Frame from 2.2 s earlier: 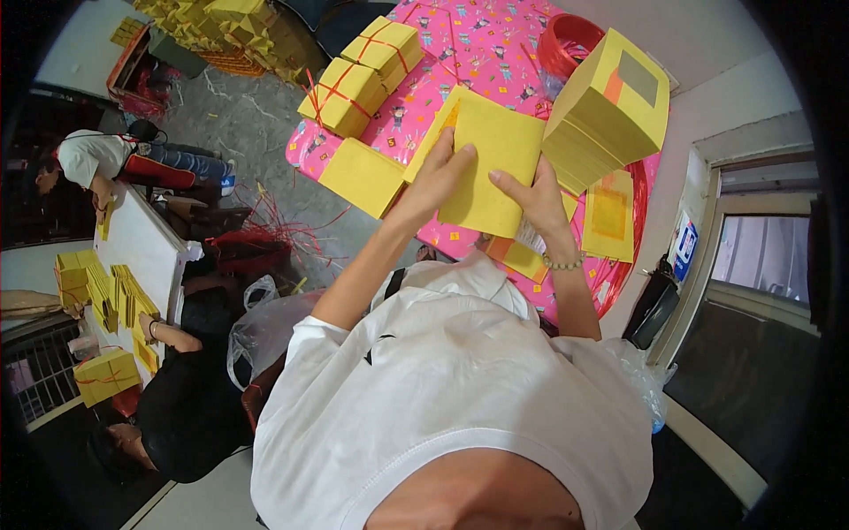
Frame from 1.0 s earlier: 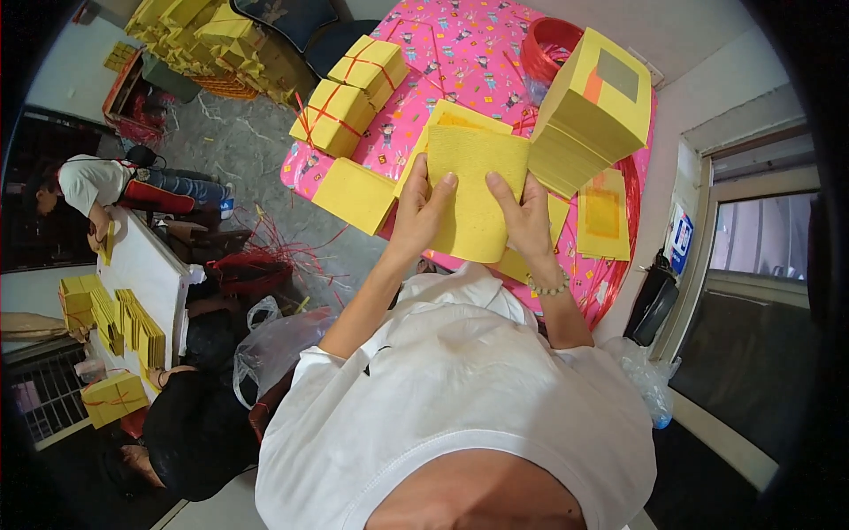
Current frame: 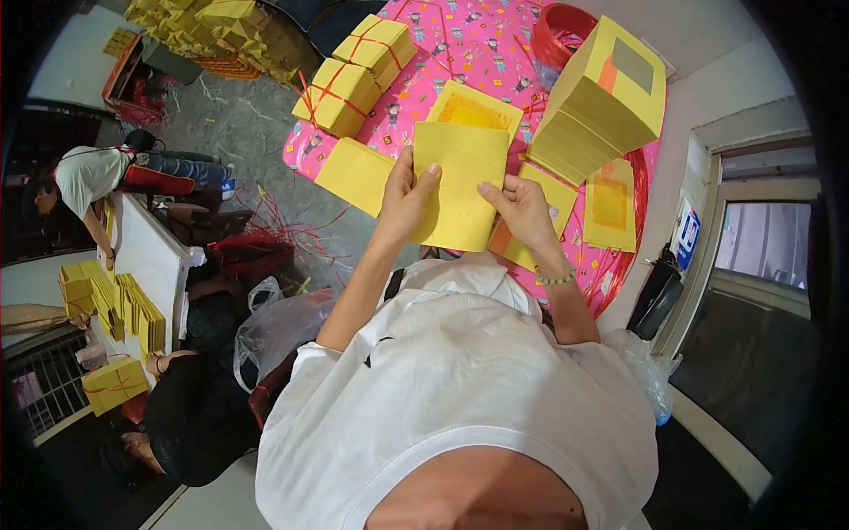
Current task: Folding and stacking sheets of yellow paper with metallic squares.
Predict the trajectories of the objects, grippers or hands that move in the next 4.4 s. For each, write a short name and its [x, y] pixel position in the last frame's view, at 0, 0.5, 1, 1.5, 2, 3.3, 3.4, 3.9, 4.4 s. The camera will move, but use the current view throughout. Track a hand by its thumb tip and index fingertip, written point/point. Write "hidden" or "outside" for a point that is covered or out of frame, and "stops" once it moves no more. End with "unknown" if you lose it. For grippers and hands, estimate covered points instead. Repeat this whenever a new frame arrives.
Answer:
folded yellow paper sheets: [458, 185] [394, 191] [335, 202] [340, 171] [345, 161] [355, 164] stops
yellow sheets with gold squares: [475, 110] [475, 110] [475, 110] [475, 110] [475, 110] [475, 110] [475, 110] [457, 135] [468, 146]
left hand: [439, 166]/[437, 143] [390, 184]/[386, 172] [337, 217]/[331, 208] [347, 189]/[344, 185] [358, 184]/[356, 186] [365, 181]/[336, 168] [395, 186]/[380, 166] [421, 188]/[424, 179] [422, 185]/[423, 177]
right hand: [481, 186]/[474, 182] [438, 210]/[435, 207] [392, 224]/[396, 220] [388, 175]/[388, 164] [389, 184]/[387, 163] [469, 209]/[474, 188] [469, 211]/[475, 191] [472, 198]/[474, 194] [470, 195]/[473, 193]

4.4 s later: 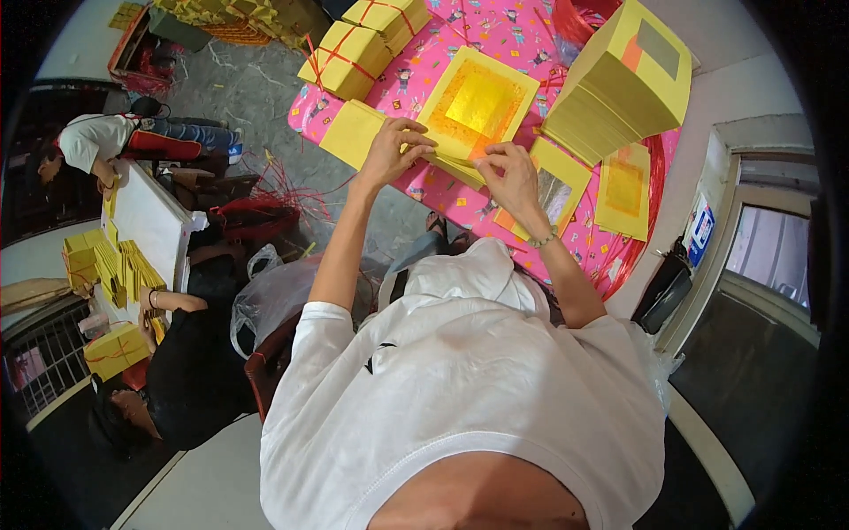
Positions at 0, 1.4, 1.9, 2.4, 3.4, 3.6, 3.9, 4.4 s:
yellow sheets with gold squares: [478, 106] [466, 119] [491, 136] [488, 129] [490, 124] [488, 127] [492, 133] [482, 149]
left hand: [430, 152]/[431, 143] [437, 119]/[438, 93] [470, 135]/[457, 107] [478, 132]/[468, 92] [474, 105]/[477, 89] [474, 110]/[476, 92] [477, 119]/[470, 92] [464, 131]/[459, 105]
right hand: [480, 164]/[484, 163] [532, 106]/[525, 80] [539, 116]/[494, 100] [494, 132]/[505, 106] [505, 111]/[495, 104] [501, 118]/[496, 105] [500, 127]/[502, 108] [520, 112]/[507, 109]

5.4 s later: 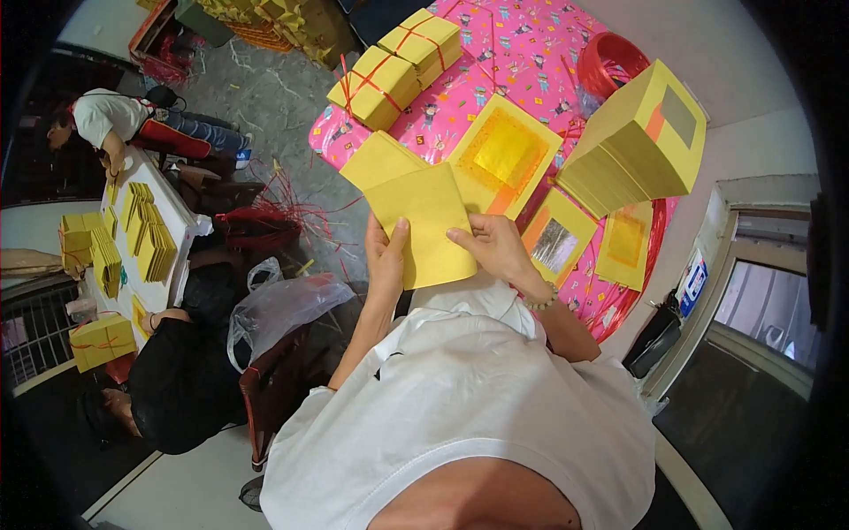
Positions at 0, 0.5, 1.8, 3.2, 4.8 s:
yellow sheets with gold squares: [423, 224] [372, 219] [382, 164] [403, 172] [384, 166]
yellow sheets with gold squares: [501, 152] [501, 152] [501, 152] [501, 152] [500, 178]
left hand: [406, 219]/[398, 198] [358, 221]/[349, 208] [374, 182]/[353, 173] [394, 166]/[384, 141] [477, 180]/[482, 168]
right hand: [452, 231]/[449, 228] [416, 231]/[430, 234] [402, 184]/[406, 152] [490, 229]/[500, 203] [516, 214]/[521, 155]

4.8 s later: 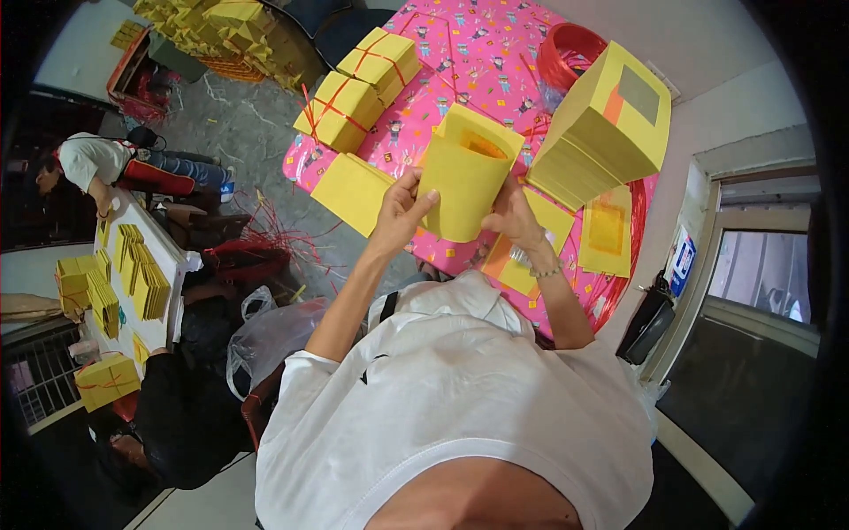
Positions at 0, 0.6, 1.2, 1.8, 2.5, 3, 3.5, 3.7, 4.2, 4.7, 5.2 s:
yellow sheets with gold squares: [464, 185] [471, 194] [472, 192] [468, 201] [435, 213] [397, 226] [350, 241] [343, 232] [358, 197] [359, 190] [353, 188]
left hand: [438, 191]/[442, 178] [455, 196]/[456, 167] [459, 190]/[458, 160] [450, 198]/[440, 164] [420, 208]/[413, 182] [382, 226]/[374, 207] [342, 248]/[330, 234] [335, 238]/[326, 226] [354, 204]/[348, 200] [361, 202]/[356, 199] [355, 208]/[326, 206]
right hand: [480, 219]/[481, 160] [478, 198]/[478, 176] [475, 195]/[480, 167] [499, 179]/[488, 174] [466, 203]/[461, 202] [428, 227]/[428, 227] [394, 248]/[401, 246] [380, 229]/[392, 229] [391, 195]/[396, 183] [381, 196]/[378, 173] [368, 202]/[368, 173]

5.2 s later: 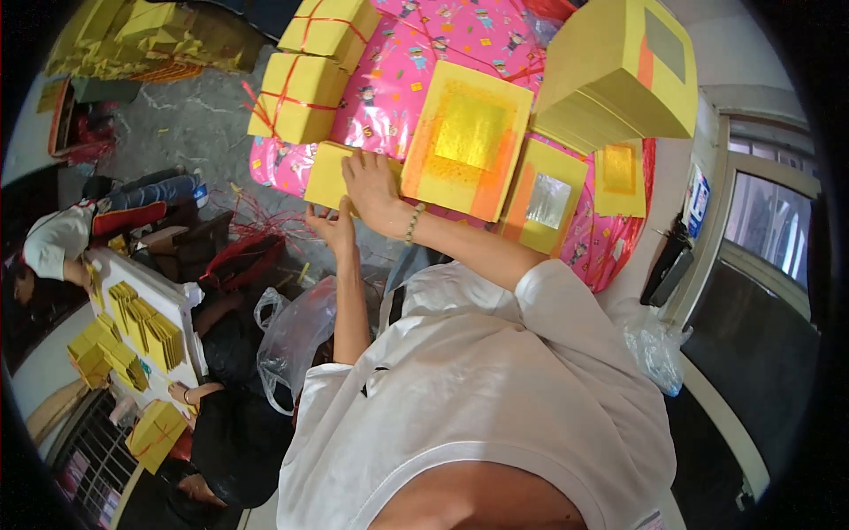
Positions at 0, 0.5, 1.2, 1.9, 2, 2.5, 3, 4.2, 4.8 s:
short silver-square yellow paper stack: [545, 197] [545, 197] [542, 197] [550, 198] [556, 199] [566, 217] [484, 166] [453, 146] [453, 146]
left hand: [345, 197]/[312, 201] [338, 199]/[305, 207] [501, 220]/[484, 204] [521, 212]/[499, 192] [534, 218]/[514, 197] [537, 239]/[515, 200] [456, 186]/[433, 157] [481, 228]/[479, 215] [481, 221]/[477, 208]
right hand: [358, 191]/[350, 158] [390, 223]/[379, 194] [537, 211]/[547, 203] [548, 208]/[547, 203] [552, 210]/[548, 203] [567, 216]/[558, 193] [503, 160]/[513, 131] [535, 222]/[536, 211] [534, 208]/[535, 205]

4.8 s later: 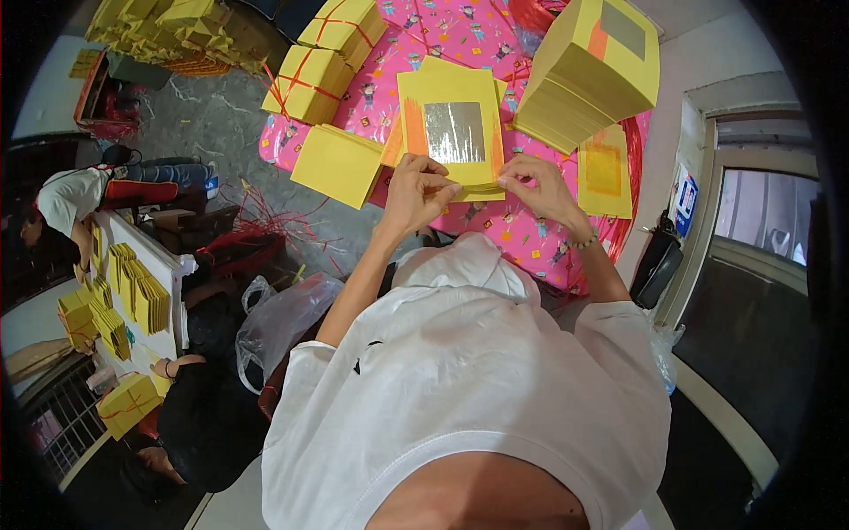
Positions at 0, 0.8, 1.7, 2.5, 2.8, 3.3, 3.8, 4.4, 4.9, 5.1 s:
yellow sheets with silver squares: [452, 131] [450, 121] [476, 154] [474, 150] [485, 152] [482, 160] [479, 167] [463, 164] [450, 148] [445, 148]
left hand: [454, 191]/[452, 181] [441, 177]/[453, 156] [470, 165]/[445, 119] [465, 142]/[453, 112] [468, 154]/[458, 123] [463, 160]/[454, 131] [461, 159]/[454, 131] [449, 156]/[438, 125] [438, 148]/[427, 121] [428, 146]/[416, 121]
right hand: [505, 182]/[507, 181] [502, 163]/[510, 140] [481, 160]/[482, 122] [476, 138]/[481, 107] [483, 151]/[497, 111] [488, 157]/[500, 119] [518, 130]/[504, 125] [495, 163]/[486, 162] [489, 180]/[483, 182] [485, 184]/[480, 187]

